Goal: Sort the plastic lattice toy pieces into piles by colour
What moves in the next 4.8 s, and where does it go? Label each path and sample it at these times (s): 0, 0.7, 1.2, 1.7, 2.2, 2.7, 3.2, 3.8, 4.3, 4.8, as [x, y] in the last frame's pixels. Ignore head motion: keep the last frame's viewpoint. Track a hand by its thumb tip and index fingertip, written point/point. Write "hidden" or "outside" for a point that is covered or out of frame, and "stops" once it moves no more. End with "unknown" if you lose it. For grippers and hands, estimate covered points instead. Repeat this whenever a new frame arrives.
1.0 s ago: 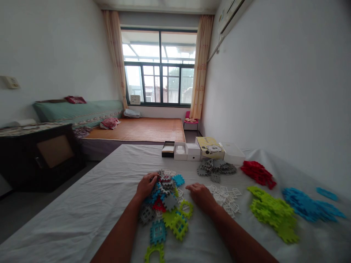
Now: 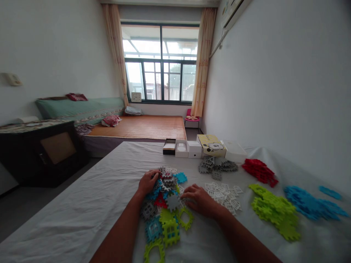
white lattice piece: [182, 199] [187, 195] [189, 194] hidden hidden hidden hidden hidden hidden hidden
white lattice piece: hidden [185, 186] [185, 186] [185, 186] [184, 187] [206, 180] [225, 175] hidden hidden hidden
right hand: [186, 204]/[181, 200] [191, 198]/[188, 193] [189, 197]/[190, 193] [204, 184]/[200, 182] [192, 192]/[185, 187] [193, 195]/[190, 195] [226, 177]/[222, 178] [186, 193]/[181, 186] [191, 191]/[191, 192] [188, 190]/[184, 180]

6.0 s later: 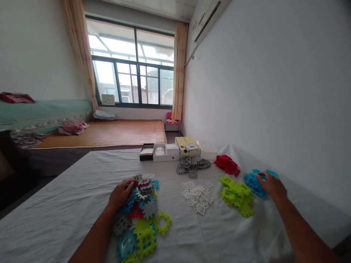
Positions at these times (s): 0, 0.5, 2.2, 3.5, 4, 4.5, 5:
blue ring piece: hidden hidden hidden [144, 203] [171, 178] [264, 175] hidden
left hand: [134, 183]/[136, 181] [135, 183]/[137, 182] [116, 180]/[123, 177] [117, 179]/[123, 178] stops
right hand: [256, 174]/[257, 174] [257, 189]/[255, 178] unknown

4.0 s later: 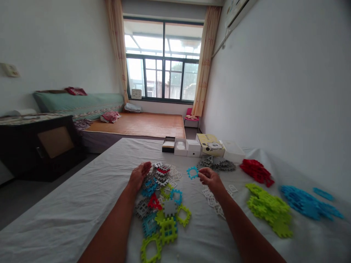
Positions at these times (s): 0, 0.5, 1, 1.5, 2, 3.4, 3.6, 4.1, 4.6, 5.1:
blue ring piece: [192, 172] [311, 192] hidden hidden hidden hidden hidden hidden hidden hidden
blue ring piece: [176, 197] [176, 197] [176, 197] [198, 187] [320, 194] hidden hidden hidden hidden hidden
right hand: [198, 175]/[199, 173] [320, 195]/[320, 197] [185, 200]/[181, 192] [201, 187]/[201, 183] [314, 188]/[316, 190] [184, 198]/[183, 195] [193, 185]/[190, 184] [190, 191]/[185, 183] [192, 188]/[187, 185] [192, 193]/[186, 187]

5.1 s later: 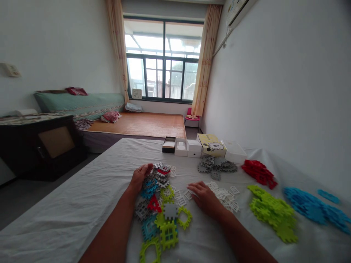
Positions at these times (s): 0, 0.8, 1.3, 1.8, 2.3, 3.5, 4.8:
right hand: [193, 195]/[187, 189] [191, 197]/[187, 195] [200, 190]/[196, 187] [186, 206]/[182, 201] [190, 195]/[185, 194] [193, 203]/[187, 201] [185, 204]/[181, 206]

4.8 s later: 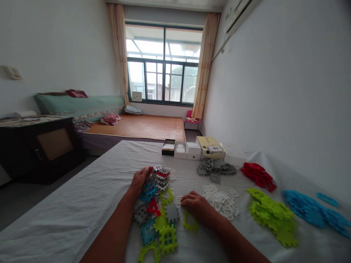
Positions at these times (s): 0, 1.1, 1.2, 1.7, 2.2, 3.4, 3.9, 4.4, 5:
white lattice piece: [179, 199] [190, 197] hidden hidden hidden hidden hidden hidden hidden
lime green ring piece: [167, 197] [167, 197] [167, 197] [167, 197] [167, 197] [187, 187] [257, 198] hidden hidden
lime green square frame piece: [190, 221] [190, 221] [190, 221] [190, 221] [190, 221] [190, 221] [190, 221] outside outside
left hand: [150, 168]/[153, 168] [152, 168]/[154, 169] [152, 168]/[154, 169] [152, 169]/[154, 169] [152, 169]/[154, 169] [152, 169]/[155, 169] [151, 169]/[153, 169] [151, 177]/[152, 176] [130, 196]/[133, 191]
right hand: [184, 207]/[181, 209] [193, 197]/[189, 196] [197, 194]/[192, 193] [190, 202]/[181, 196] [185, 204]/[180, 198] [191, 196]/[188, 193] [263, 207]/[263, 199] [193, 235]/[188, 221] [239, 216]/[236, 204]

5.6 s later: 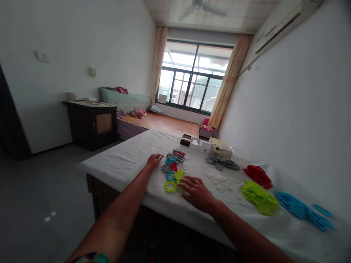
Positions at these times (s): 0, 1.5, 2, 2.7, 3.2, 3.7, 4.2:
lime green window lattice piece: hidden [183, 170] [183, 169] [189, 171] [265, 170] [256, 192] hidden
left hand: [163, 157]/[165, 157] [168, 152]/[169, 153] [168, 152]/[169, 153] [168, 152]/[169, 153] [170, 151]/[170, 152] stops
right hand: [184, 195]/[179, 184] [186, 175]/[185, 168] [184, 172]/[186, 165] [191, 176]/[190, 169] [265, 169]/[270, 170] [262, 180]/[263, 186] [242, 178]/[241, 178]

